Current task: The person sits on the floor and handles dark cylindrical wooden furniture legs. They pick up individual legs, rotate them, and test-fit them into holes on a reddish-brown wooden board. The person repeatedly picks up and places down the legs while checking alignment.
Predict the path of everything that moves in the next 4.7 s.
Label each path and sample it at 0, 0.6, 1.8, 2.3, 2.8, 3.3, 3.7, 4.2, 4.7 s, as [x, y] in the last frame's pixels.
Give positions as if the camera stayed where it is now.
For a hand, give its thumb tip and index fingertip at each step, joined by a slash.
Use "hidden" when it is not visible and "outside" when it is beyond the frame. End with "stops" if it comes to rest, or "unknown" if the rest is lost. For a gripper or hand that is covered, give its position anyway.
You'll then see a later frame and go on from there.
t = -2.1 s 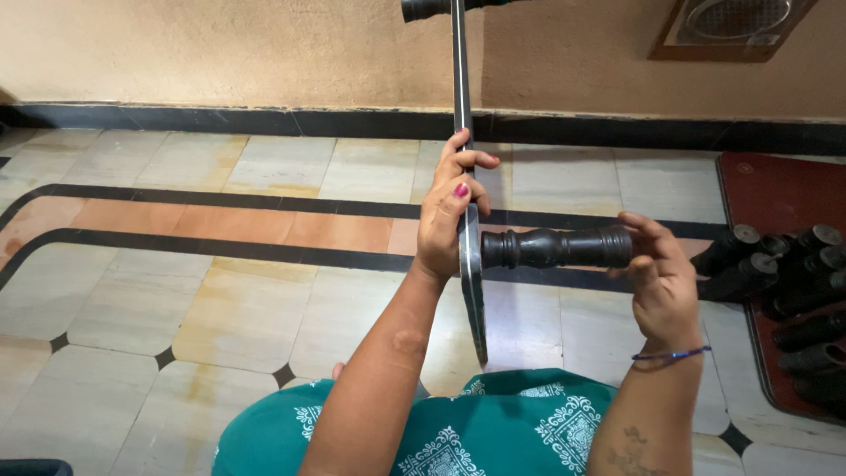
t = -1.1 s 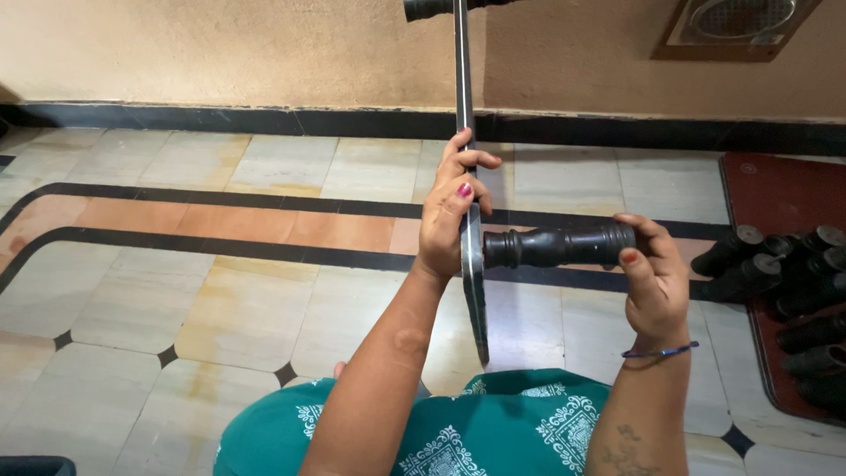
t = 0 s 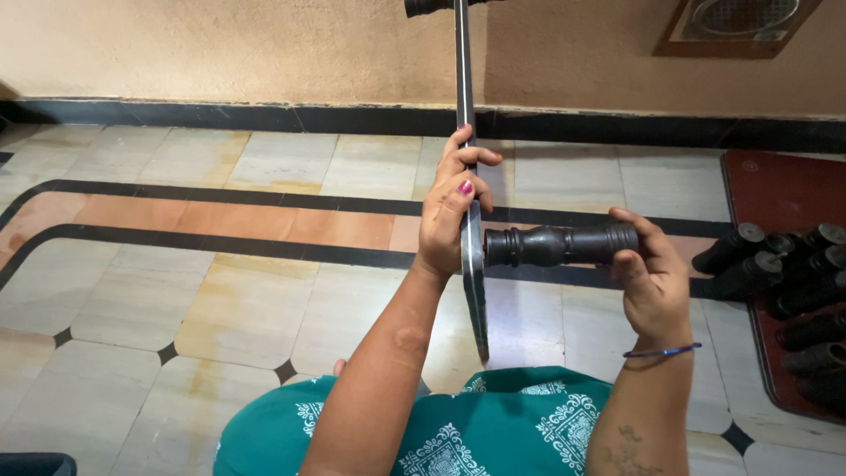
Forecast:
right hand: [622, 252]/[615, 216] [620, 259]/[618, 220] [617, 274]/[643, 227] [613, 278]/[640, 222] [622, 266]/[636, 230] [620, 264]/[645, 217] [618, 259]/[635, 212] [619, 253]/[617, 212] [620, 248]/[615, 211]

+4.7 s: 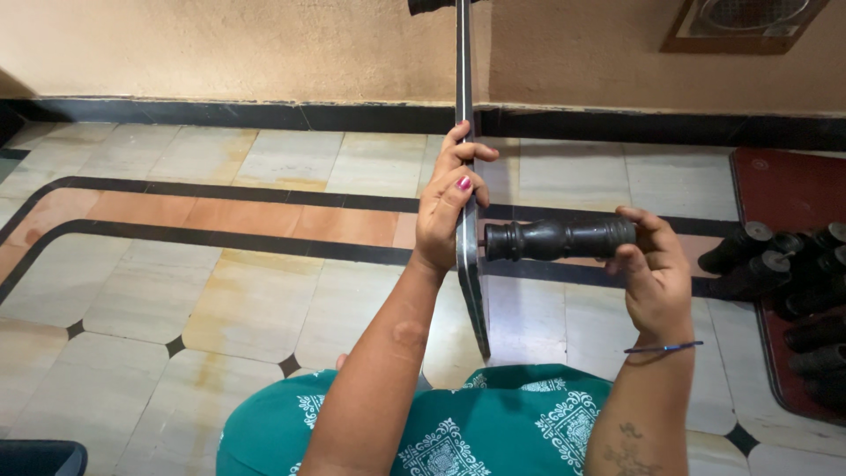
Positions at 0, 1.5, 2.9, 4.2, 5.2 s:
reddish-brown wooden board: [469, 172] [470, 172] [469, 172] [514, 153] [522, 160]
dark turned wooden leg: [560, 239] [562, 239] [583, 278] [664, 280] [694, 285]
left hand: [464, 186]/[480, 206] [462, 185]/[480, 206] [460, 186]/[479, 204] [446, 170]/[462, 200] [452, 169]/[469, 198]
right hand: [623, 246]/[619, 209] [604, 251]/[619, 202] [599, 255]/[614, 221] [693, 286]/[670, 275] [725, 298]/[696, 272]

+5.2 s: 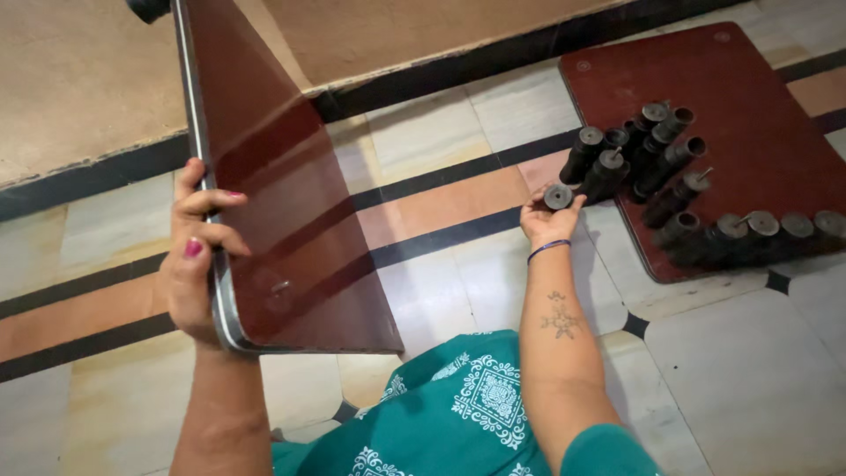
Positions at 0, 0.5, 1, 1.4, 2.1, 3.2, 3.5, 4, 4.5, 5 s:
reddish-brown wooden board: [284, 192] [295, 181] [300, 181] [298, 174] [303, 168] [297, 189] [255, 203] [209, 217] [215, 204] [215, 197]
dark turned wooden leg: [554, 201] [553, 197] [566, 190] [570, 178] [571, 176] [564, 175] stops
left hand: [192, 247]/[246, 259] [196, 233]/[248, 255] [205, 244]/[251, 264] [200, 247]/[245, 269] [202, 237]/[243, 262] [209, 246]/[247, 268] [204, 261]/[252, 268] [209, 248]/[250, 253] [220, 251]/[253, 255] [185, 281]/[228, 242]
right hand: [589, 195]/[557, 183] [577, 197]/[550, 187] [588, 188]/[562, 172] [593, 182]/[568, 163] [580, 194]/[558, 179] [531, 205]/[546, 189] [506, 146]/[510, 131] [311, 313]/[300, 231] [293, 330]/[303, 264] [305, 323]/[305, 261]

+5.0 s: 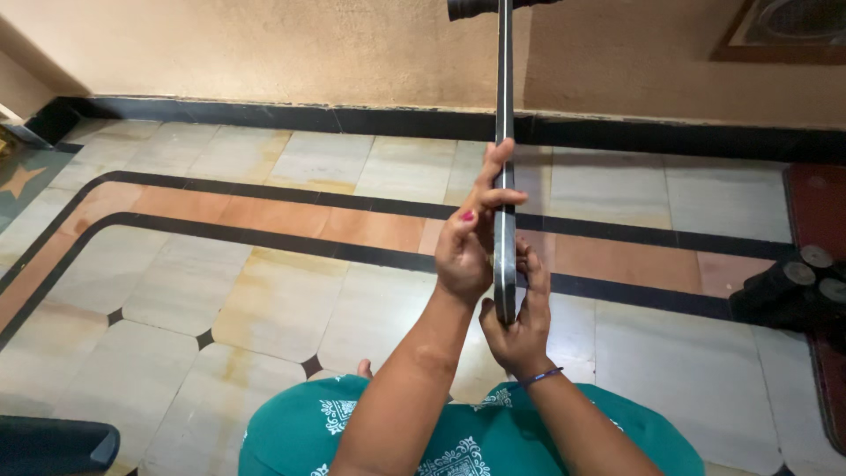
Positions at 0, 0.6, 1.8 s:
reddish-brown wooden board: [505, 165] [502, 164] [520, 173]
long metal screw: hidden [488, 242] [450, 234]
left hand: [466, 219]/[517, 205] [460, 241]/[495, 202] [440, 234]/[456, 228]
right hand: [491, 301]/[533, 250] [497, 305]/[527, 250] [510, 313]/[534, 264]

